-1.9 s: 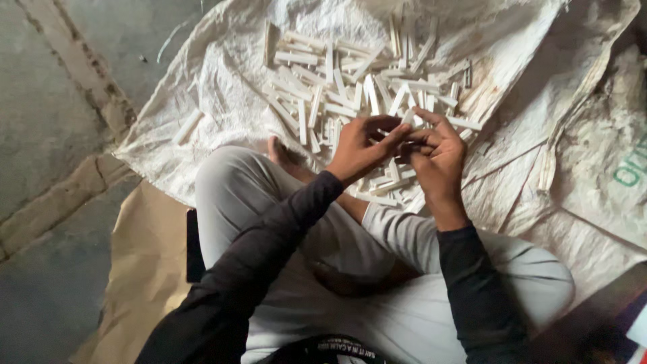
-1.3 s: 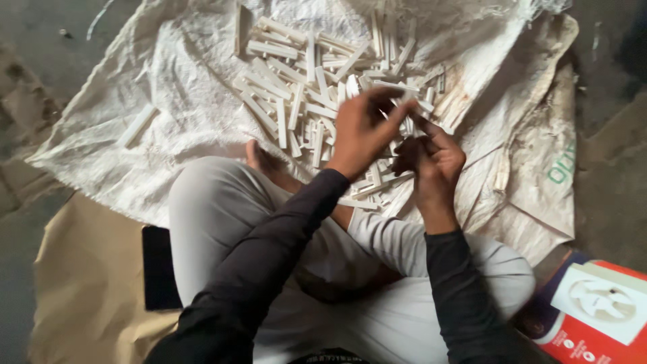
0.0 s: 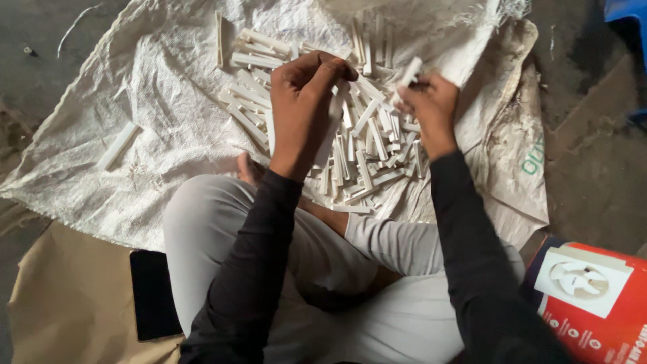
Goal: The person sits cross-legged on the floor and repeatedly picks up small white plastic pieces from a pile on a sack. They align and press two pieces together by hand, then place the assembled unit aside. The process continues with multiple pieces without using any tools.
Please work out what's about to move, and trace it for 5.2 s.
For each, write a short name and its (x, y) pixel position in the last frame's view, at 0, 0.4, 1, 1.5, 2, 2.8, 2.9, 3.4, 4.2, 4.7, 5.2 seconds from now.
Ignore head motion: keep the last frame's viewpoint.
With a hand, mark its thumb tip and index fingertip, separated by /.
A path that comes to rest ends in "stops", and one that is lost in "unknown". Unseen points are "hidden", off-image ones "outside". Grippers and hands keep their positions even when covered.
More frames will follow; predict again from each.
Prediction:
white plastic strip: (332, 123) (340, 124) (348, 125) (367, 133) (387, 142) (387, 169) (388, 170) (380, 171) (385, 172) stops
white plastic channel piece: (406, 81) (459, 185) (373, 237) (363, 209) (420, 188) (424, 163) (422, 163) (425, 164) (393, 173) stops
left hand: (342, 55)/(355, 68) (386, 113)/(392, 122) (347, 121)/(365, 135) (372, 134)/(392, 141) (384, 133)/(381, 142) (390, 147)/(401, 147) (386, 147)/(402, 146) (380, 147)/(390, 150) (388, 143)/(403, 152) (388, 146)/(406, 152) (382, 142)/(400, 155)
right hand: (402, 90)/(406, 78) (449, 191)/(479, 163) (369, 246)/(373, 229) (360, 216)/(364, 202) (411, 195)/(418, 184) (425, 167)/(442, 149) (424, 165)/(439, 148) (429, 165)/(443, 153) (394, 179)/(405, 159) (390, 178)/(399, 161) (380, 179)/(384, 164)

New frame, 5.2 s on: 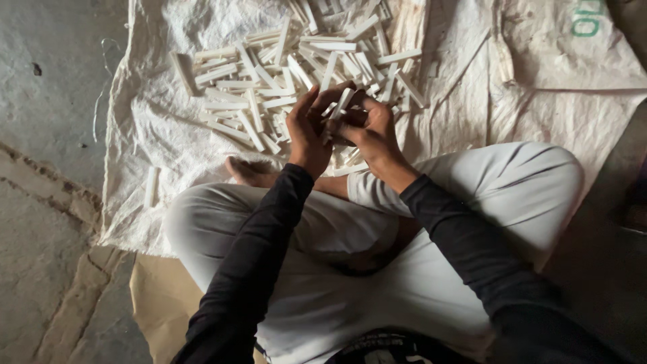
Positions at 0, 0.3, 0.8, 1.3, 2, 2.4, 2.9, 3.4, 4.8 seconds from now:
white plastic strip: (338, 111) (387, 102) hidden hidden hidden hidden hidden hidden hidden
white plastic channel piece: (342, 108) (387, 103) hidden hidden hidden hidden hidden hidden hidden
white plastic strip: hidden hidden hidden hidden hidden (376, 96) (363, 83) (376, 72) (351, 74)
left hand: (311, 89)/(347, 86) (306, 91)/(322, 85) (325, 91)/(330, 74) (317, 82)/(319, 68) (306, 71)/(304, 49) (304, 67)/(304, 49) (342, 97)/(335, 67) (370, 131)/(354, 89) (357, 90)/(348, 76)
right hand: (332, 124)/(334, 107) (387, 111)/(396, 102) unknown

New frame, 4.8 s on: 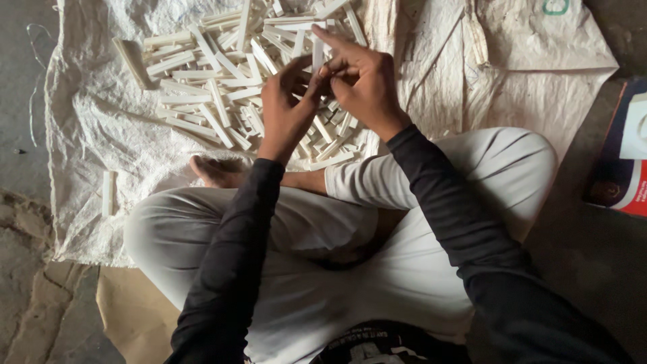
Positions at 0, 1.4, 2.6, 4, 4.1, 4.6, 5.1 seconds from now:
white plastic strip: (317, 53) (283, 70) (298, 80) (301, 81) (303, 81) stops
white plastic channel piece: hidden (328, 66) (341, 43) (309, 81) (309, 82) (306, 84) (307, 88)
left hand: (324, 71)/(314, 55) (260, 59)/(286, 43) (272, 63)/(297, 50) (292, 55)/(312, 66) (291, 55)/(316, 65) (278, 51)/(311, 69) (277, 55)/(314, 70)
right hand: (332, 70)/(319, 28) (336, 58)/(340, 45) (354, 39)/(365, 23) (326, 81)/(322, 67) (328, 80)/(325, 69) (323, 81)/(323, 60) (324, 78)/(312, 60)

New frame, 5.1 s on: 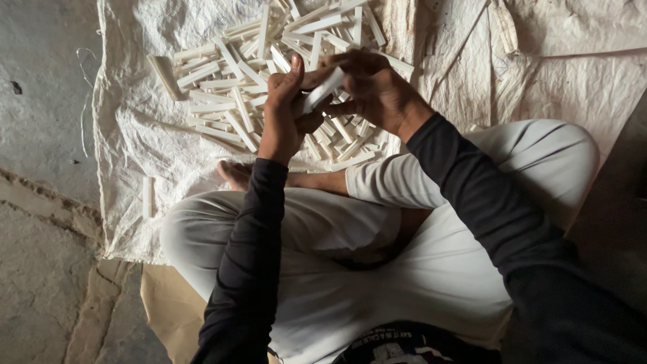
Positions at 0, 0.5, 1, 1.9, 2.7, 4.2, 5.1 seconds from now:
white plastic strip: (322, 89) (324, 84) (293, 67) (291, 53) (327, 65) (309, 69) outside
white plastic channel piece: (326, 91) (326, 85) (295, 67) (292, 53) (328, 65) (310, 70) outside
left hand: (293, 62)/(332, 71) (299, 63)/(336, 67) (290, 55)/(305, 45) (297, 67)/(323, 50) (326, 79)/(345, 70) (313, 70)/(318, 46) (335, 86)/(329, 68)
right hand: (342, 80)/(329, 62) (339, 66)/(330, 54) (331, 62)/(322, 39) (332, 115)/(311, 96) (327, 109)/(325, 96) (323, 95)/(323, 86) outside

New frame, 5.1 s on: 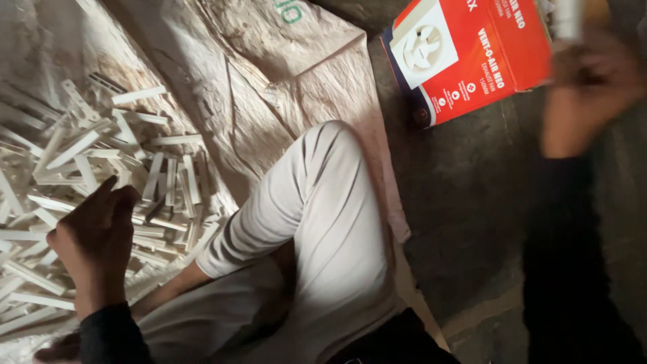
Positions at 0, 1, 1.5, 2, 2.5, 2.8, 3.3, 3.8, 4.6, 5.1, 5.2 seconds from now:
white plastic strip: (139, 96) (139, 96) (163, 116) (169, 131) (160, 133) (146, 152) (113, 194) (61, 214) (54, 212) (52, 220) (47, 220)
white plastic strip: hidden hidden hidden (164, 138) (155, 138) (144, 156) (117, 196) (200, 98) (217, 101) stops
left hand: (130, 196)/(115, 185) (96, 219)/(63, 185) (101, 220)/(1, 192) (103, 219)/(15, 188) (98, 207)/(7, 178) (99, 204)/(33, 177) (87, 187)/(99, 184) (20, 200)/(34, 191) (35, 210)/(32, 189) (32, 213)/(24, 190) (29, 215)/(20, 193)
right hand: (539, 55)/(539, 55) (201, 120)/(177, 108) (182, 124)/(164, 109) (185, 133)/(184, 122) (181, 144)/(175, 129) (163, 164)/(161, 152) (135, 205)/(133, 191) (216, 107)/(208, 84) (212, 154)/(195, 142) (196, 143)/(185, 138) (194, 148)/(188, 144)

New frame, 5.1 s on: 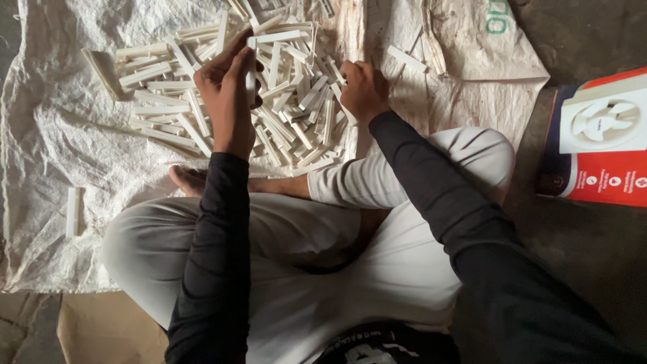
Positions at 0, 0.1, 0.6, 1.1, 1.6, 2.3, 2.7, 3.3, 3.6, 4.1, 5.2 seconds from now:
white plastic strip: (251, 69) (251, 67) (253, 61) (263, 63) hidden hidden hidden hidden hidden hidden hidden
white plastic channel piece: (335, 71) (332, 76) (323, 69) (318, 56) (359, 39) (359, 54) (360, 56) (324, 64) (309, 79) (311, 91) (337, 68)
white plastic strip: hidden hidden hidden hidden hidden hidden (322, 65) (300, 121) (289, 116) (289, 117) (296, 119)
left hand: (246, 54)/(248, 33) (246, 54)/(248, 33) (214, 43)/(238, 33) (237, 41)/(267, 38) (270, 82)/(251, 33) (298, 98)/(298, 84) (315, 81)/(311, 83) (302, 111)/(298, 80) (288, 111)/(299, 84) (283, 115)/(304, 83) (284, 100)/(298, 84)
right hand: (347, 83)/(344, 74) (344, 86)/(344, 80) (317, 89)/(332, 40) (321, 58)/(339, 5) (356, 49)/(379, 0) (363, 56)/(376, 17) (363, 55)/(377, 18) (328, 64)/(337, 21) (313, 81)/(316, 40) (318, 87)/(314, 50) (342, 67)/(355, 34)

